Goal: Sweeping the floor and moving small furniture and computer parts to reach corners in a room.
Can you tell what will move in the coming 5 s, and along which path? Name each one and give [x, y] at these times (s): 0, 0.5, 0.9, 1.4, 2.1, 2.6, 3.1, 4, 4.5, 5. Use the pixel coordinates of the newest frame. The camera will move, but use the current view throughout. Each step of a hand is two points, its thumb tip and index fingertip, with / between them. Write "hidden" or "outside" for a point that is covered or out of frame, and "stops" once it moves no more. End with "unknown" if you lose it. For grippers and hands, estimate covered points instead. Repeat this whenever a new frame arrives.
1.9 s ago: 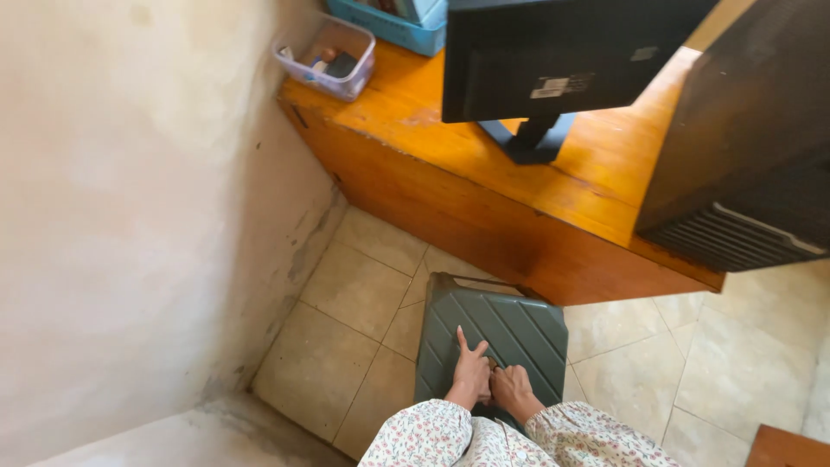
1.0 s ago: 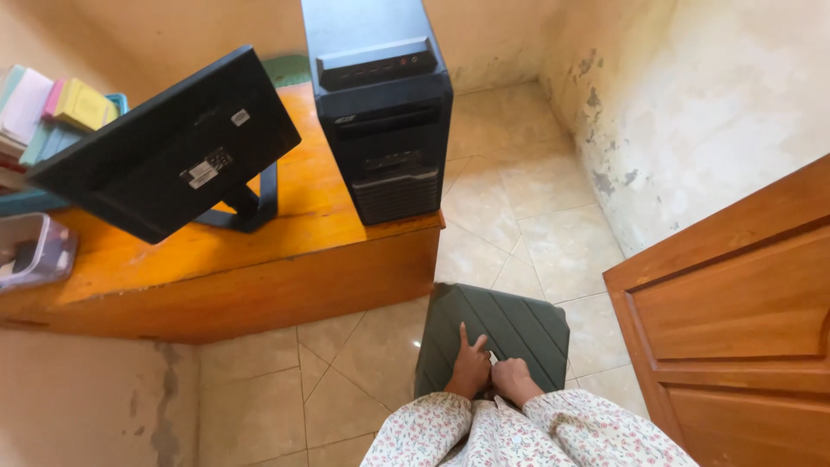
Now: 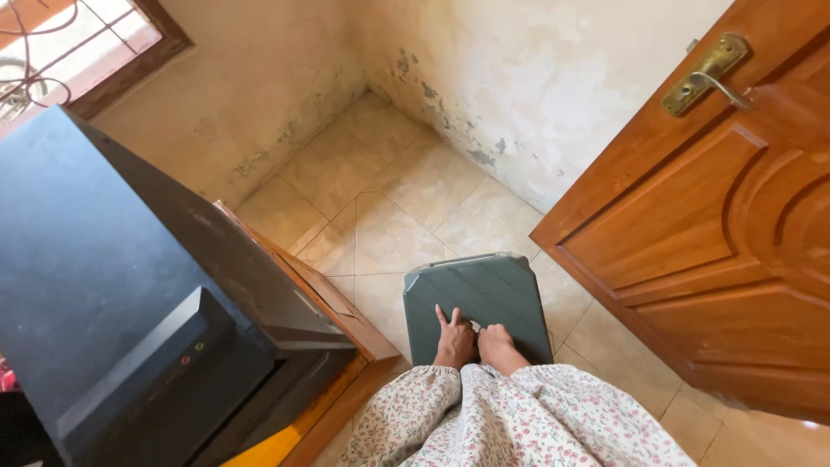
dark gray-green plastic stool: [475, 314] [481, 271] [475, 195] [438, 122] [401, 90] [376, 52] [360, 31] [346, 29] [347, 30] [342, 7]
left hand: [478, 346]/[470, 338] [483, 294]/[476, 292] [476, 215]/[470, 217] [449, 142]/[433, 141] [414, 105]/[402, 107] [389, 64]/[378, 67] [376, 43]/[367, 49] [359, 38]/[351, 44] [362, 44]/[353, 47] [355, 33]/[351, 24]
right hand: [484, 356]/[487, 345] [491, 312]/[492, 300] [488, 232]/[491, 223] [455, 155]/[458, 142] [419, 119]/[421, 113] [400, 81]/[398, 77] [386, 56]/[385, 54] [367, 45]/[364, 43] [367, 43]/[365, 42] [353, 17]/[345, 16]

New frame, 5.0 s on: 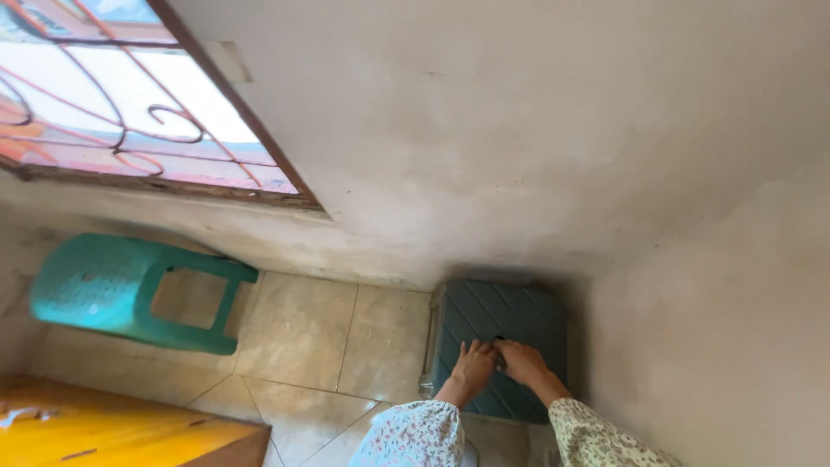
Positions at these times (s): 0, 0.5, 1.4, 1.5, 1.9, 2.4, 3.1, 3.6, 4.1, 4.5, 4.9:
dark gray-green plastic stool: [499, 342] [479, 322] stops
left hand: [485, 371]/[496, 351] outside outside outside outside outside outside outside outside outside outside
right hand: [499, 365]/[495, 345] [433, 451]/[421, 443] outside outside outside outside outside unknown

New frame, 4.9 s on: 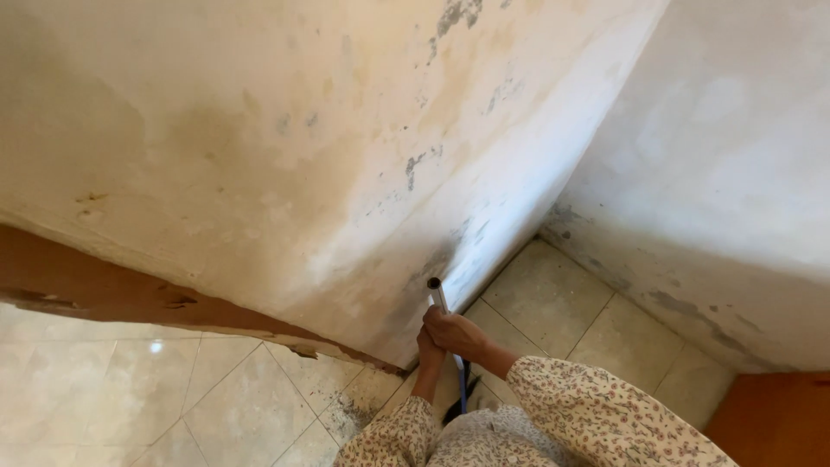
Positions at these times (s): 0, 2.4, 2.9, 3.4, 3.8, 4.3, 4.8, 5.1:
blue broom with black bristles: [451, 337] outside outside outside outside outside outside outside
left hand: [445, 322]/[439, 314] outside outside outside outside outside unknown
right hand: [442, 326]/[436, 316] outside unknown

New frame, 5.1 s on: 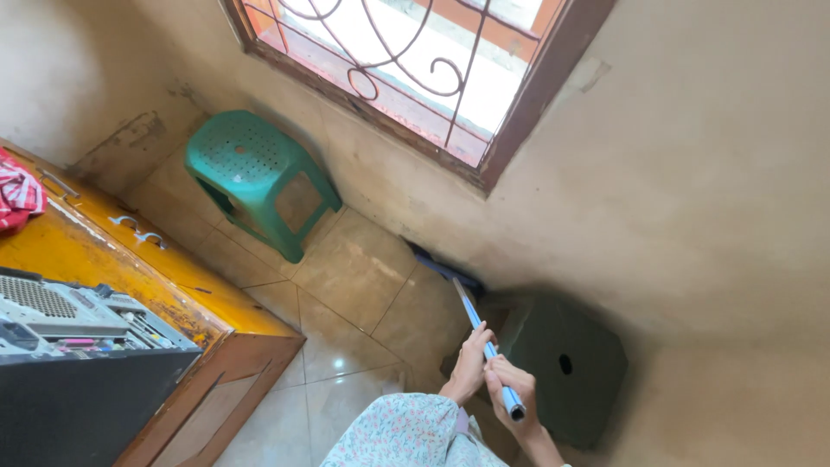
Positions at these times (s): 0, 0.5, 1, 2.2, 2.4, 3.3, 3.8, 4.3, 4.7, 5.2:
blue broom with black bristles: [475, 319] [467, 328] [479, 346] [411, 441] [428, 436] outside outside outside outside outside
left hand: [496, 351]/[492, 344] [495, 349]/[489, 351] [516, 358]/[508, 357] [451, 413]/[446, 409] [481, 401]/[471, 397] outside outside outside outside outside
right hand: [491, 370]/[491, 379] [493, 371]/[494, 380] [527, 381]/[534, 398] [480, 424]/[493, 441] [520, 447]/[527, 458] outside outside outside outside outside

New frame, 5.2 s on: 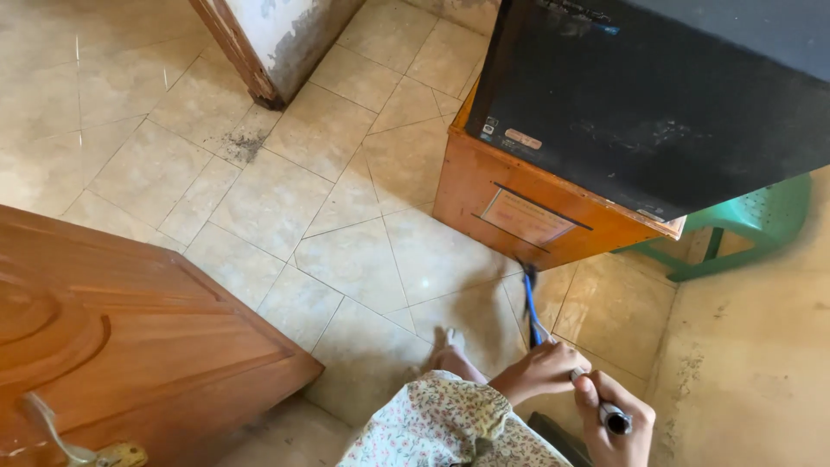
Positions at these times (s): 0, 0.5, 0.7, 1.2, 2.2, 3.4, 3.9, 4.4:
blue broom with black bristles: [560, 355] [495, 284] [437, 255] [489, 249] [284, 193] [298, 115] [358, 91] [266, 85]
left hand: [584, 381]/[575, 376] [501, 300]/[496, 299] [454, 276]/[447, 280] [506, 284]/[507, 284] [323, 219]/[324, 222] [346, 153]/[349, 155] [387, 122]/[385, 127] [306, 125]/[306, 127]
right hand: [582, 378]/[582, 386] [484, 312]/[497, 316] [446, 286]/[462, 290] [538, 284]/[539, 302] [319, 184]/[314, 205] [315, 69]/[319, 103] [334, 65]/[340, 83] [308, 38]/[310, 61]

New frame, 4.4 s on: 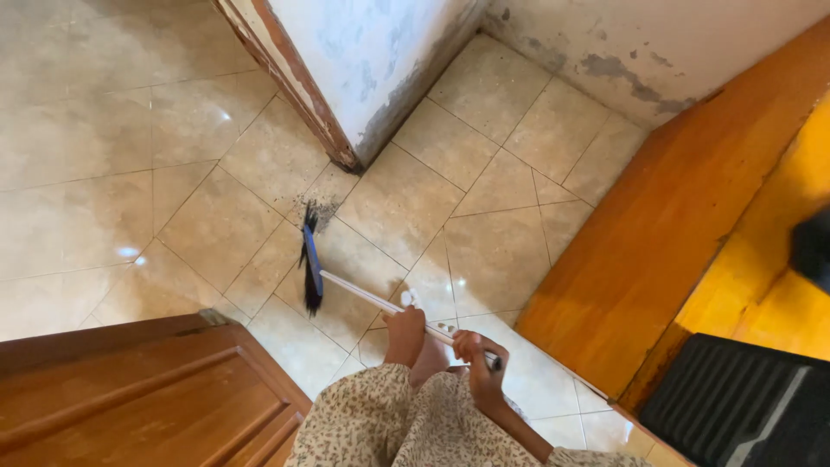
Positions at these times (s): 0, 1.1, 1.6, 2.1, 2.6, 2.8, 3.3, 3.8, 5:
blue broom with black bristles: [394, 309] [387, 235] [547, 167] [552, 144] [545, 115] [606, 83] [574, 89] [563, 64] outside
left hand: [423, 319]/[423, 319] [419, 252]/[417, 256] [579, 209]/[570, 211] [567, 183]/[562, 179] [558, 159]/[553, 159] [616, 136]/[616, 132] [579, 125]/[573, 129] [579, 126]/[576, 128] [739, 40]/[734, 39]
right hand: [478, 332]/[476, 359] [447, 234]/[444, 259] [621, 160]/[613, 204] [584, 139]/[583, 159] [618, 84]/[624, 112] [676, 68]/[679, 97] [593, 86]/[602, 98] [669, 8]/[664, 52] outside

